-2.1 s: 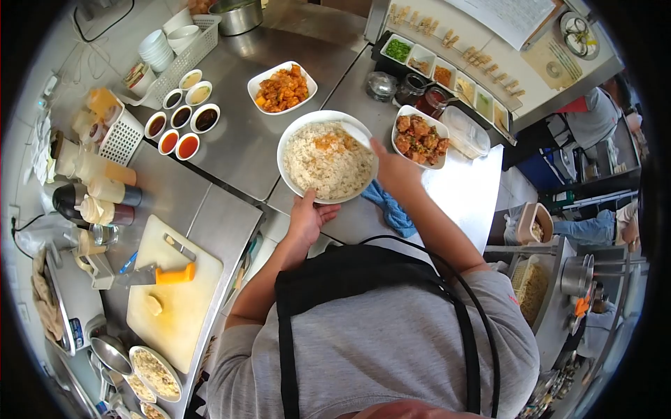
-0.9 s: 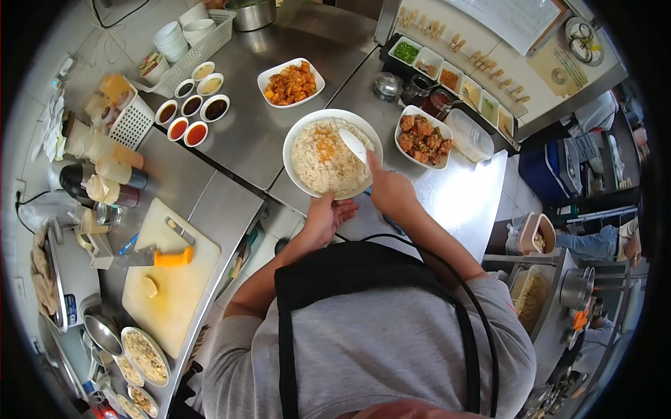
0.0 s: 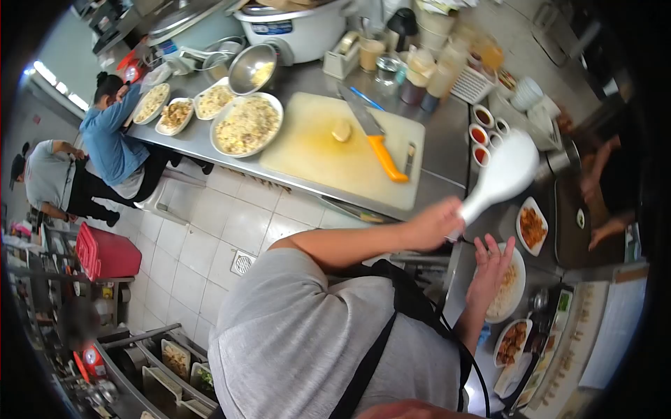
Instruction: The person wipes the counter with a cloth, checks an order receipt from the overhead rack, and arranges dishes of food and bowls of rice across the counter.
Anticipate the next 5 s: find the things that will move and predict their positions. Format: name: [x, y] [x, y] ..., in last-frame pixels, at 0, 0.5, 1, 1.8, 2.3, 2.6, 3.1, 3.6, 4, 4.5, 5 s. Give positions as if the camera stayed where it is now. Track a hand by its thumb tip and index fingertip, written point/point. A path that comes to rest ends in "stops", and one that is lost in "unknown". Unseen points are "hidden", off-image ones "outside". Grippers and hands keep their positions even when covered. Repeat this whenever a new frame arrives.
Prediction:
large round white bowl of garlic-topped rice: [505, 285] [505, 285] [505, 285] [498, 283] [510, 281] [509, 278] [510, 274] [528, 255] stops
white plastic rice paddle: [501, 175] [218, 38] hidden hidden hidden hidden hidden hidden hidden hidden hidden
wooden clothespin: hidden hidden hidden [522, 178] [522, 178] [530, 181] [543, 187] [557, 194] [564, 266] [562, 258] [568, 270]
wooden clothespin: hidden hidden hidden [536, 183] [536, 183] [536, 183] [540, 186] [570, 203] [572, 272] [576, 321] [576, 344]
left hand: [459, 219]/[461, 213] [211, 48]/[209, 51] [225, 23]/[210, 18] [524, 198]/[519, 198] [520, 219]/[513, 219] [525, 182]/[526, 179] [534, 185]/[535, 180] [570, 199]/[566, 203] [569, 269]/[566, 269] [571, 256]/[568, 260] [573, 269]/[570, 273]
right hand: [497, 256]/[509, 240] [401, 191]/[418, 176] [446, 240]/[447, 239] [475, 302]/[472, 294] [495, 309]/[493, 301] [498, 309]/[496, 300] [503, 304]/[502, 296] [529, 286]/[522, 288] [572, 277]/[568, 274] [579, 326]/[576, 327] [574, 348]/[574, 349]

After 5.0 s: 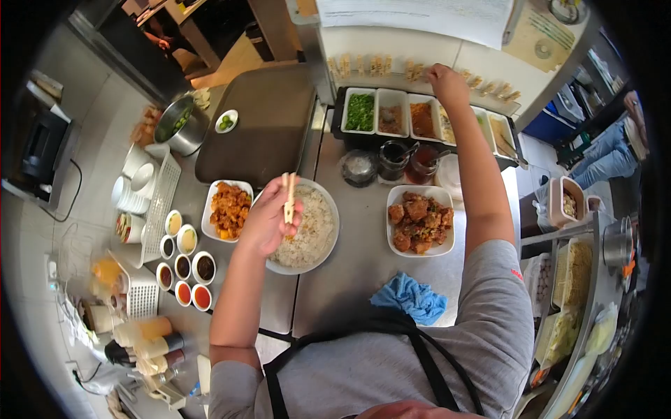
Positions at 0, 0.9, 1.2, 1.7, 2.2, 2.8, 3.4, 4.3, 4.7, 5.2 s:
wooden clothespin: [289, 199] [402, 75] hidden hidden hidden hidden hidden hidden hidden hidden
wooden clothespin: hidden hidden [400, 62] [312, 131] [311, 151] [292, 170] stops
white paper order receipt: hidden hidden hidden hidden hidden hidden [237, 323] [249, 313] stops
left hand: [286, 187]/[297, 182] [286, 198]/[292, 189] [249, 218]/[254, 207] [199, 265]/[203, 256] unknown
right hand: [432, 74]/[434, 70] [409, 72]/[410, 70] [399, 61]/[403, 56] [299, 125]/[303, 121] [295, 164]/[296, 159] [269, 233]/[259, 218] [257, 321]/[250, 299] [275, 310]/[267, 314] stops

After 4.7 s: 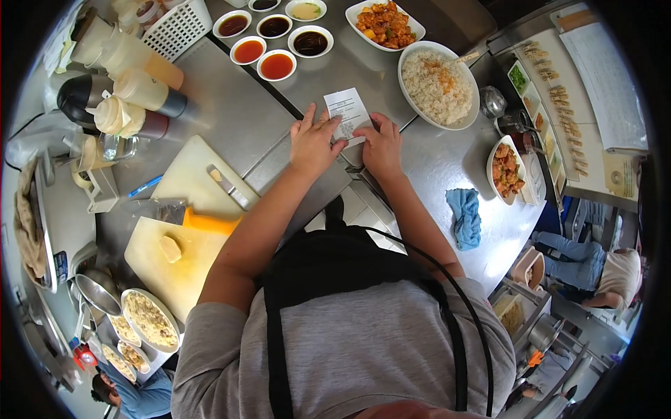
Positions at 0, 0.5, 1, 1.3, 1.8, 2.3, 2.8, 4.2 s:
white paper order receipt: [347, 114] [348, 114] [350, 115] [347, 112] [350, 115] [349, 106] [264, 83] [104, 353]
left hand: [342, 143]/[339, 118] [343, 143]/[338, 118] [343, 143]/[339, 118] [343, 142]/[339, 118] [343, 143]/[336, 112] [328, 107]/[305, 76] [245, 82]/[249, 77] [105, 336]/[105, 329]
right hand: [369, 140]/[358, 135] [367, 140]/[357, 135] [384, 131]/[379, 126] [362, 134]/[356, 130] [372, 131]/[379, 118] [361, 120]/[364, 120] [304, 91]/[304, 92] [89, 216]/[96, 210]

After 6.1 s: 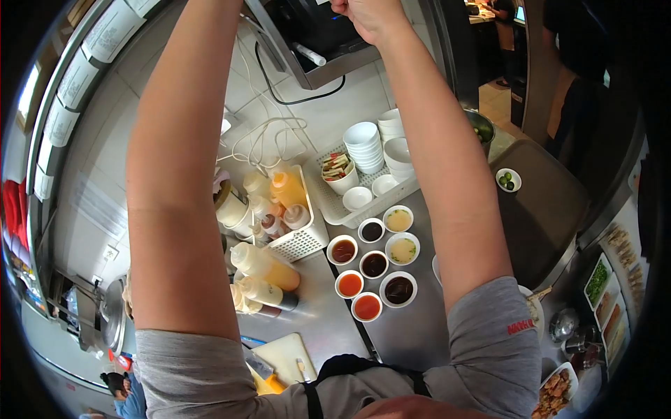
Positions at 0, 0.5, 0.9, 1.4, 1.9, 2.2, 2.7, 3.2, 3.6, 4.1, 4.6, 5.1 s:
square white dish of chili-topped fried food: [168, 403] [168, 403] [168, 403] [168, 403] [168, 403] [169, 402] [160, 406] [157, 413] [222, 389] [381, 396] [422, 388] [423, 391]

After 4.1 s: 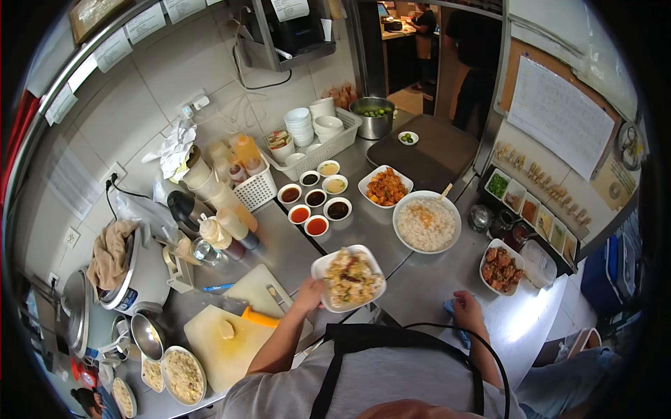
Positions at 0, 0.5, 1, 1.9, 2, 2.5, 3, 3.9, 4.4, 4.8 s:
blue cleaning cloth: [457, 319] [463, 314] [464, 324] [456, 317] [455, 316] [449, 311] [514, 329] [512, 335] stops
square white dish of chili-topped fried food: [349, 278] [380, 275] [382, 275] [405, 279] [403, 276] [397, 275] [436, 293] [458, 291] stops
square white dish of brown fried chicken: [501, 268] [501, 268] [501, 268] [501, 268] [501, 268] [501, 268] [501, 268] [508, 280] [514, 288] [511, 289]
left hand: [324, 281]/[330, 282] [359, 274]/[361, 269] [354, 274]/[359, 260] [368, 278]/[374, 263] [366, 273]/[371, 257] [367, 274]/[373, 262] [411, 298]/[415, 283] [435, 299]/[431, 281] [443, 293]/[436, 280] [415, 280]/[412, 273]
right hand: [456, 304]/[457, 296] [459, 309]/[472, 295] [444, 321]/[449, 307] [438, 253]/[410, 248] [428, 257]/[399, 251] [456, 290]/[444, 296] [519, 312]/[524, 317] [516, 296]/[517, 295] [522, 305]/[521, 305] [550, 276]/[553, 273]

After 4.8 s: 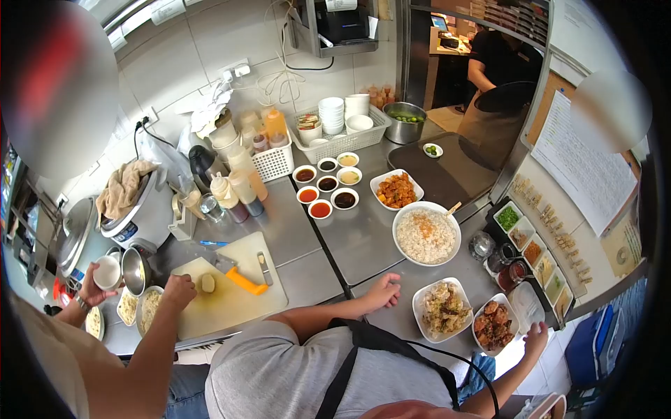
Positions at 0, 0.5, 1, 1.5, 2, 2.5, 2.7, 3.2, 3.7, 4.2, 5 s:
wooden clothespin: hidden hidden hidden [471, 274] [467, 290] stops
left hand: [399, 286]/[399, 279] [391, 281]/[394, 274] [388, 278]/[391, 272] [389, 279]/[391, 273] [387, 282]/[389, 275] [343, 276]/[347, 286] [322, 270]/[337, 275] [362, 247]/[358, 259] [378, 258]/[374, 262] [363, 242]/[359, 259] [353, 239]/[366, 260]
right hand: [535, 324]/[539, 322] [551, 221]/[552, 217] [520, 171]/[522, 172] [480, 267]/[483, 267] [476, 283]/[484, 278] [418, 314]/[421, 321] [387, 318]/[383, 316] [385, 299]/[384, 300] [386, 302]/[387, 302] stops

